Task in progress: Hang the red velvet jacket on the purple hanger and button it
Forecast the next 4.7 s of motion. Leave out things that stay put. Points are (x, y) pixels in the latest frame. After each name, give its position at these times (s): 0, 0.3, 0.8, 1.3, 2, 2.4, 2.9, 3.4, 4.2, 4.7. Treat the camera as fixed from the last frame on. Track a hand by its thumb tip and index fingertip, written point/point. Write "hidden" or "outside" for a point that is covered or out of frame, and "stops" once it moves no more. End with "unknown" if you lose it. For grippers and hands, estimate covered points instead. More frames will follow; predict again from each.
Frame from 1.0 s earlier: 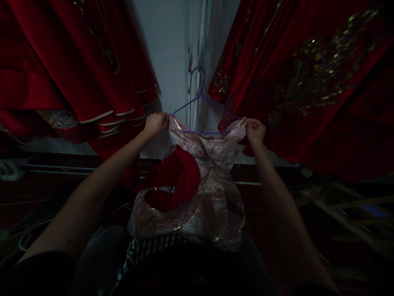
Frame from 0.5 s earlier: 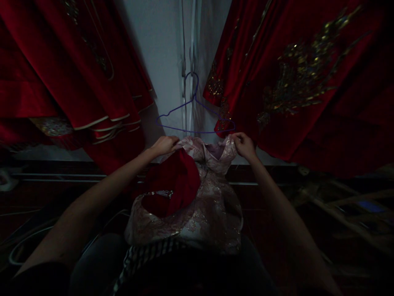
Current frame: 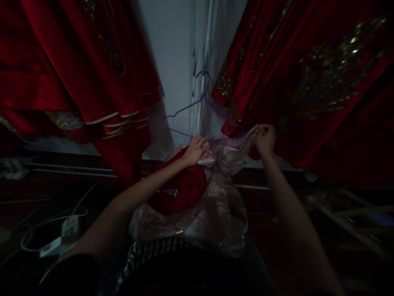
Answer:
red velvet jacket: (183, 185) (183, 185) (183, 185) (183, 185) (183, 185) (183, 185) (176, 179) (172, 167) (168, 149) (175, 137)
pink brocade dress: (211, 206) (210, 205) (210, 205) (208, 200) (207, 198) (207, 197) (207, 198) (205, 198) (200, 197) (199, 195)
left hand: (208, 154)/(207, 154) (208, 153)/(207, 154) (203, 134)/(207, 137) (161, 133)/(163, 135) (166, 123)/(167, 124) (181, 113)/(181, 116) (183, 162)/(183, 163) unknown
right hand: (262, 128)/(260, 128) (260, 126)/(259, 126) (234, 117)/(233, 117) (238, 115)/(238, 115) (241, 113)/(240, 113) (238, 114)/(238, 116) (236, 114)/(237, 117) (235, 115)/(237, 119) (232, 118)/(231, 121) (206, 122)/(213, 127)

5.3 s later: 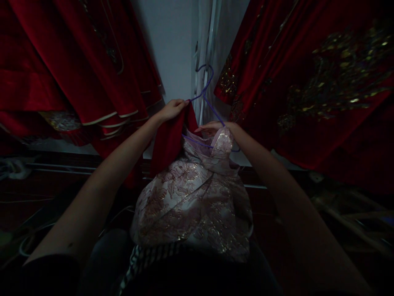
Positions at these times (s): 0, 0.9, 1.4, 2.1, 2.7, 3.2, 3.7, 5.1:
red velvet jacket: (172, 136) (208, 123) (208, 123) (207, 123) (210, 126) (206, 123) (207, 128) (206, 137)
pink brocade dress: (200, 200) (193, 208) stops
left hand: (188, 102)/(183, 110) (184, 119)/(186, 117) (185, 120)/(186, 118) (187, 121)/(186, 121) (186, 123)/(186, 122) (186, 126)/(187, 123) (190, 130)/(188, 125) (202, 143)/(207, 139)
right hand: (196, 129)/(198, 134) (253, 134)/(254, 126) (275, 128)/(274, 122) (303, 142)/(304, 131) (255, 186)/(237, 174) (222, 124)/(229, 112) (230, 139)/(230, 135) (212, 136)/(214, 135)

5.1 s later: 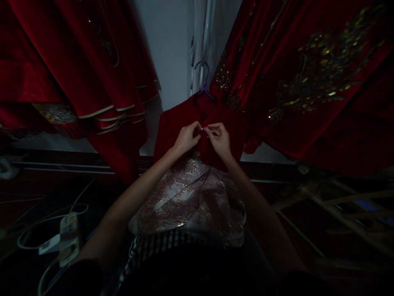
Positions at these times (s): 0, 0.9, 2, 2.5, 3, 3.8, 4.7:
left hand: (199, 135)/(203, 132) (204, 136)/(203, 137) (189, 143)/(204, 144) (192, 148)/(198, 148) (200, 152)/(204, 160) (182, 142)/(181, 137) (182, 140)/(182, 138)
right hand: (208, 128)/(209, 127) (205, 133)/(208, 128) (207, 161)/(209, 137) (202, 158)/(199, 149) (206, 153)/(207, 148) (185, 139)/(186, 135) (186, 138)/(187, 137)

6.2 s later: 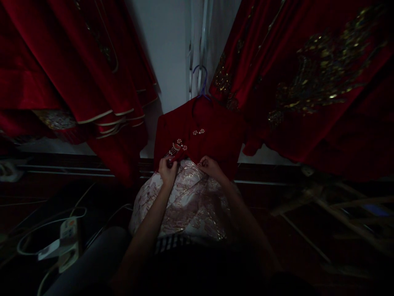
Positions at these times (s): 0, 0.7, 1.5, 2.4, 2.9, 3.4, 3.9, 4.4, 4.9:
left hand: (174, 162)/(172, 158) (188, 168)/(187, 164) (189, 169)/(189, 165) (190, 169)/(190, 166) (187, 168)/(185, 165) (189, 168)/(188, 167) (190, 168)/(189, 165) (191, 168)/(189, 167) (191, 155)/(190, 157)
right hand: (198, 167)/(201, 164) (192, 164)/(193, 163) (192, 165)/(191, 163) (193, 165)/(193, 163) (199, 167)/(199, 163) (197, 167)/(197, 165) (197, 167)/(196, 166) (197, 167)/(194, 164) (197, 169)/(197, 165)

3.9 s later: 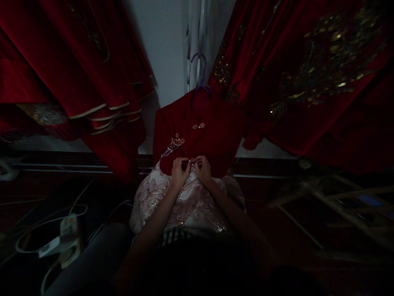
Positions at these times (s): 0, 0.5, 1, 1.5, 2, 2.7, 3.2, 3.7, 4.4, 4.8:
red velvet jacket: (199, 132) (199, 132) (200, 132) (200, 132) (200, 133) (201, 132) (200, 131) (199, 133) (201, 113) (199, 122)
left hand: (189, 163)/(188, 160) (190, 163)/(189, 162) (190, 149)/(190, 151) (182, 141)/(182, 141) (200, 130)/(200, 125) (200, 125)/(201, 124) (200, 124)/(197, 122) (198, 126)/(202, 124) (162, 112)/(157, 104) (149, 113)/(153, 119)
right hand: (197, 162)/(196, 160) (196, 162)/(193, 159) (196, 163)/(197, 159) (195, 164)/(197, 158) (193, 165)/(197, 158) (209, 133)/(210, 131) (210, 113)/(210, 112) (196, 106)/(199, 105) (233, 106)/(230, 114) (236, 109)/(235, 120)

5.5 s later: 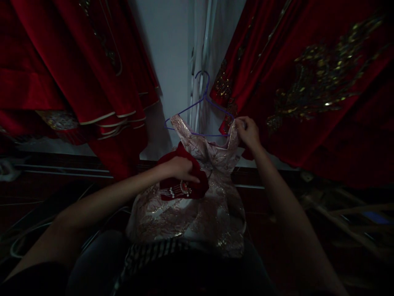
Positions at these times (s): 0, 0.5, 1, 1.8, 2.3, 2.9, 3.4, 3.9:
left hand: (198, 180)/(186, 177) (176, 120)/(176, 121) (166, 122)/(164, 123) (205, 148)/(204, 147) (204, 150)/(204, 151) (209, 144)/(210, 146) (162, 131)/(162, 132) (161, 131)/(162, 131)
right hand: (239, 121)/(237, 120) (237, 120)/(235, 121) (250, 121)/(248, 122) (238, 138)/(236, 138) (251, 131)/(250, 131) (232, 117)/(230, 118) (237, 115)/(237, 114) (238, 115)/(237, 114)

